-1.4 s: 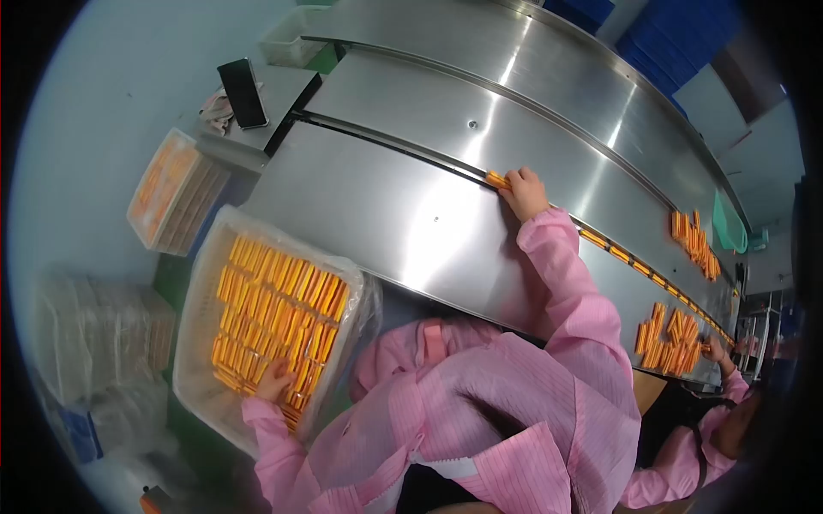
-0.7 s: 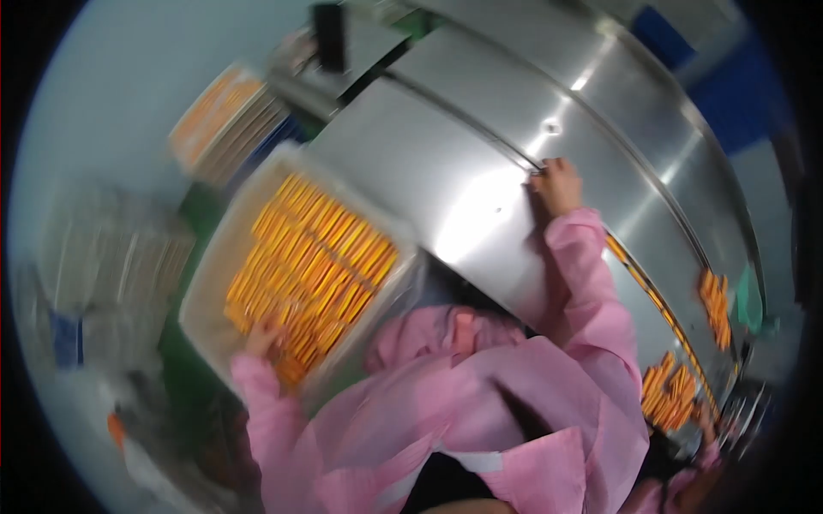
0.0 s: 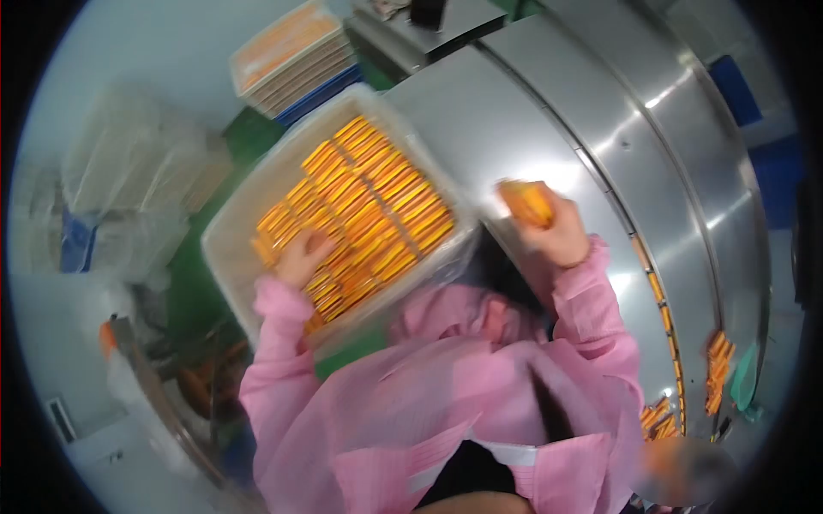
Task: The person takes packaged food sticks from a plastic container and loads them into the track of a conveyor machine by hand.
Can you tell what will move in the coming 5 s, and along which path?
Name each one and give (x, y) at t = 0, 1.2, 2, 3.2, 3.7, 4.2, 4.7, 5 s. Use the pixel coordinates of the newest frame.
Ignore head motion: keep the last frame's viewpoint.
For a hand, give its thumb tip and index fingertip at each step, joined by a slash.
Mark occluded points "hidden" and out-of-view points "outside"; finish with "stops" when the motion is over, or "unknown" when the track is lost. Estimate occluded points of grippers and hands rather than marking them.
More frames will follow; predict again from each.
bunch of orange packaged food sticks: (525, 202) (606, 205) (584, 175) (668, 342) hidden hidden hidden hidden
bunch of orange packaged food sticks: hidden hidden hidden hidden (353, 275) (336, 271) (365, 252) (558, 191)
left hand: (329, 246)/(322, 234) (359, 283)/(353, 273) (362, 281)/(356, 265) (361, 279)/(361, 261) (356, 274)/(359, 262) (320, 285)/(326, 263) (315, 260)/(338, 247) (359, 303)/(351, 289)
right hand: (519, 223)/(519, 191) (604, 217)/(612, 205) (578, 186)/(592, 171) (663, 334)/(676, 345) (667, 323)/(677, 324) (580, 286)/(606, 255) (390, 260)/(365, 226) (541, 209)/(552, 176)

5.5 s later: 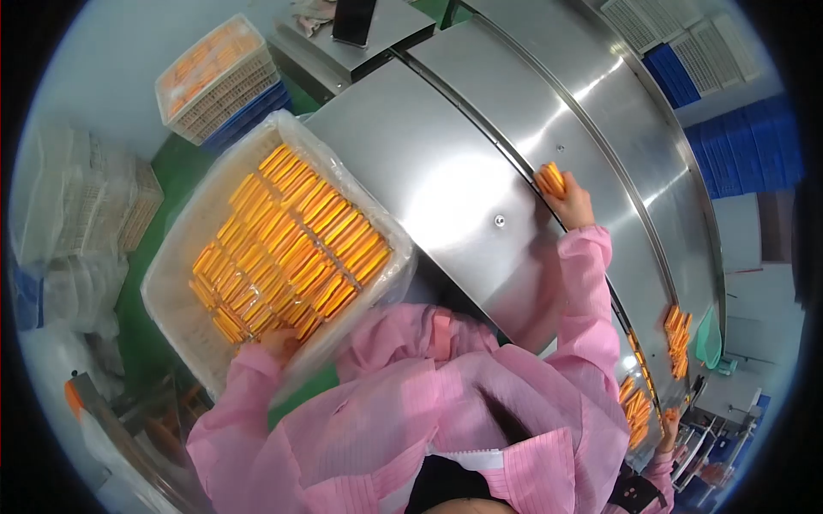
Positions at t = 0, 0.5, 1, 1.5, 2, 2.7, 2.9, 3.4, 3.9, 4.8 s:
bunch of orange packaged food sticks: (552, 181) (523, 165) (509, 150) (496, 136) hidden hidden hidden hidden hidden hidden
bunch of orange packaged food sticks: hidden hidden hidden (284, 340) (261, 308) (553, 172) (550, 175) (521, 153) hidden hidden
left hand: (297, 330)/(294, 327) (297, 320)/(301, 321) (295, 319)/(299, 319) (278, 335)/(276, 333) (257, 329)/(244, 309) (278, 302)/(277, 309) (279, 301)/(275, 308) (271, 298)/(269, 303) (271, 296)/(268, 300) (271, 314)/(264, 298)
right hand: (548, 192)/(559, 179) (522, 180)/(533, 171) (510, 164)/(520, 155) (497, 148)/(508, 140) (363, 245)/(348, 203) (554, 184)/(561, 173) (552, 184)/(560, 177) (525, 165)/(532, 152) (483, 159)/(491, 137) (327, 315)/(299, 291)

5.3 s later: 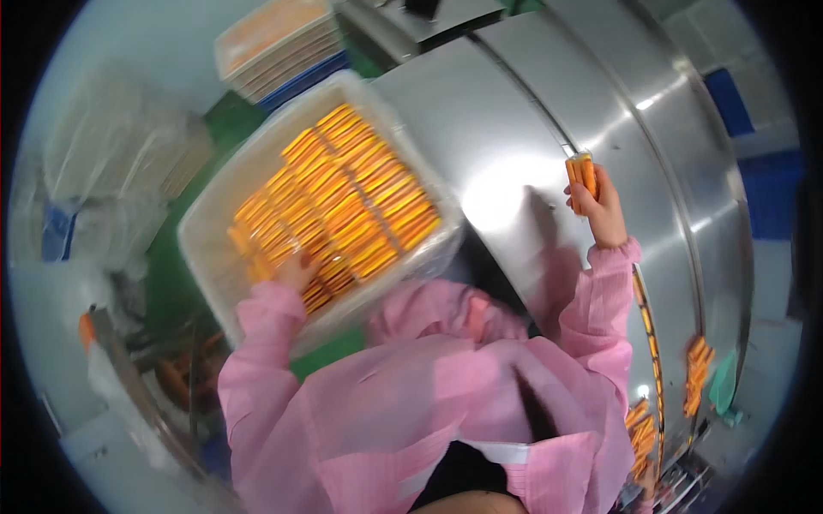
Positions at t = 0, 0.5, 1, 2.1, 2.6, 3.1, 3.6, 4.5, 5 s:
bunch of orange packaged food sticks: (581, 179) (589, 186) (554, 143) hidden hidden hidden hidden hidden hidden
bunch of orange packaged food sticks: hidden hidden hidden (299, 240) (465, 162) (553, 151) (523, 118) hidden hidden
bunch of orange packaged food sticks: hidden hidden hidden hidden hidden hidden hidden (353, 216) (552, 149)
left hand: (318, 264)/(309, 258) (322, 257)/(316, 253) (322, 260)/(315, 251) (288, 257)/(285, 236) (330, 251)/(322, 243) (334, 270)/(328, 254) (328, 268)/(324, 254) (362, 242)/(368, 196) (329, 260)/(325, 252)
right hand: (577, 184)/(575, 169) (590, 195)/(596, 182) (551, 148)/(569, 128) (401, 193)/(386, 165) (461, 177)/(468, 160) (552, 159)/(561, 154) (525, 125)/(532, 120) (375, 229)/(371, 218) (551, 159)/(561, 153)

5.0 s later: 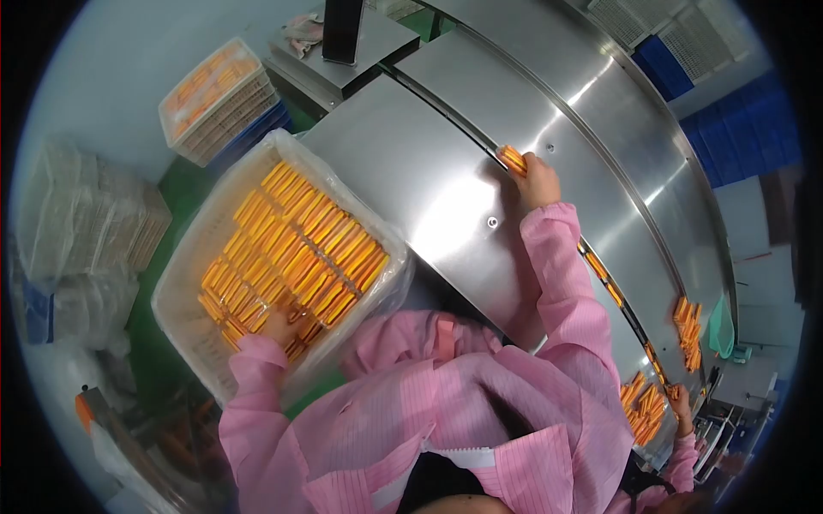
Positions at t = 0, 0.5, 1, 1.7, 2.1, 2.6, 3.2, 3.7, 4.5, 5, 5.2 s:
bunch of orange packaged food sticks: (513, 161) (494, 150) (486, 143) hidden hidden hidden hidden hidden hidden hidden hidden
bunch of orange packaged food sticks: hidden hidden hidden hidden (271, 272) (500, 166) (536, 175) hidden hidden hidden hidden
bunch of orange packaged food sticks: hidden hidden hidden hidden hidden hidden hidden (203, 315) (448, 217) (505, 143) (515, 155)
left hand: (298, 318)/(292, 309) (314, 331)/(308, 320) (318, 333)/(308, 323) (286, 336)/(286, 322) (287, 288)/(278, 224) (262, 305)/(257, 314) (263, 297)/(265, 302) (230, 317)/(229, 317) (235, 267)/(233, 278) stops
right hand: (513, 171)/(523, 163) (500, 160)/(509, 153) (486, 145)/(492, 134) (490, 155)/(488, 145) (306, 267)/(284, 246) (500, 179)/(500, 169) (543, 186)/(549, 178) (513, 187)/(525, 162) (439, 235)/(436, 209) (501, 151)/(512, 149) (510, 163)/(523, 161)

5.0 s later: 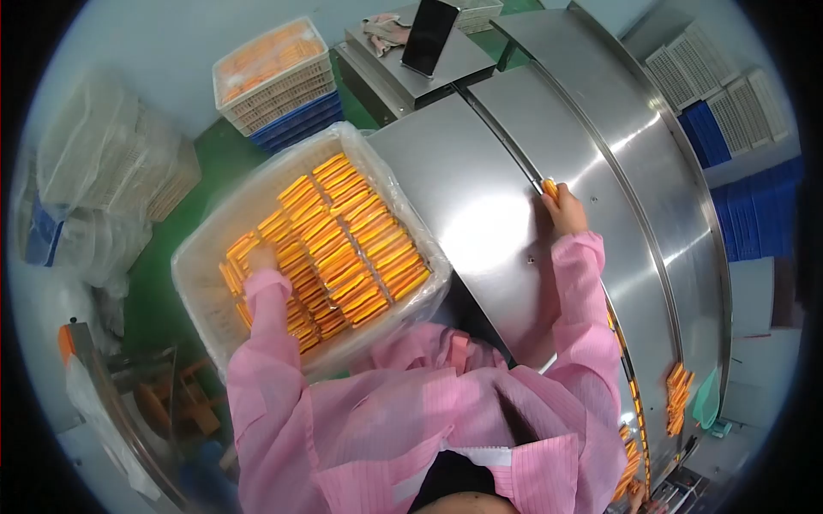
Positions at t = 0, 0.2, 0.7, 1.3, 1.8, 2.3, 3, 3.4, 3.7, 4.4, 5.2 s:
bunch of orange packaged food sticks: hidden hidden hidden (404, 242) (563, 207) (559, 198) (535, 175) hidden hidden hidden hidden
bunch of orange packaged food sticks: hidden hidden hidden hidden hidden hidden hidden (300, 254) (424, 226) (567, 226) hidden
left hand: (273, 244)/(267, 251) (273, 246)/(268, 252) (260, 247)/(257, 250) (314, 243)/(315, 230) (280, 244)/(279, 239) (297, 258)/(294, 252) (322, 289)/(318, 279) (272, 255)/(273, 244) (280, 233)/(280, 226) (287, 255)/(284, 245) (271, 255)/(266, 239)
right hand: (545, 196)/(555, 195) (551, 209)/(563, 208) (550, 206)/(563, 192) (400, 257)/(401, 228) (553, 216)/(566, 208) (554, 203)/(564, 196) (533, 178)/(546, 167) (356, 270)/(345, 228) (423, 240)/(422, 212) (578, 232)/(587, 222) (419, 290)/(415, 261)

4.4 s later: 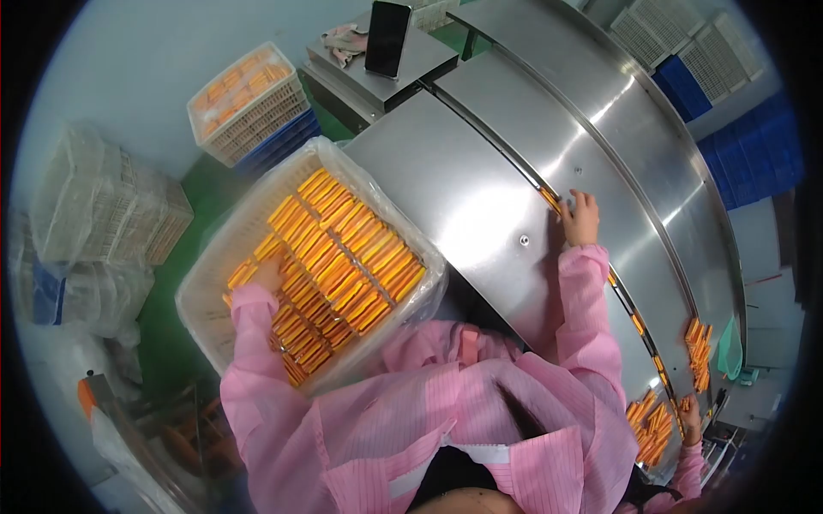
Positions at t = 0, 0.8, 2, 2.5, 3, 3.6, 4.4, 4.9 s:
bunch of orange packaged food sticks: hidden (265, 268) (514, 150) hidden hidden hidden hidden hidden
bunch of orange packaged food sticks: hidden hidden hidden hidden (314, 276) (564, 164) (503, 143) (486, 147)
left hand: (285, 275)/(280, 266) (269, 276)/(262, 261) (293, 287)/(288, 274) (290, 293)/(277, 288) (308, 297)/(306, 281) (236, 283)/(235, 296) (228, 292)/(231, 300) (223, 304)/(221, 309)
right hand: (563, 205)/(571, 193) (413, 284)/(405, 257) (512, 160)/(518, 146) (468, 152)/(474, 128) (334, 290)/(316, 256) (559, 173)/(564, 164) (507, 151)/(511, 143) (478, 144)/(484, 126)

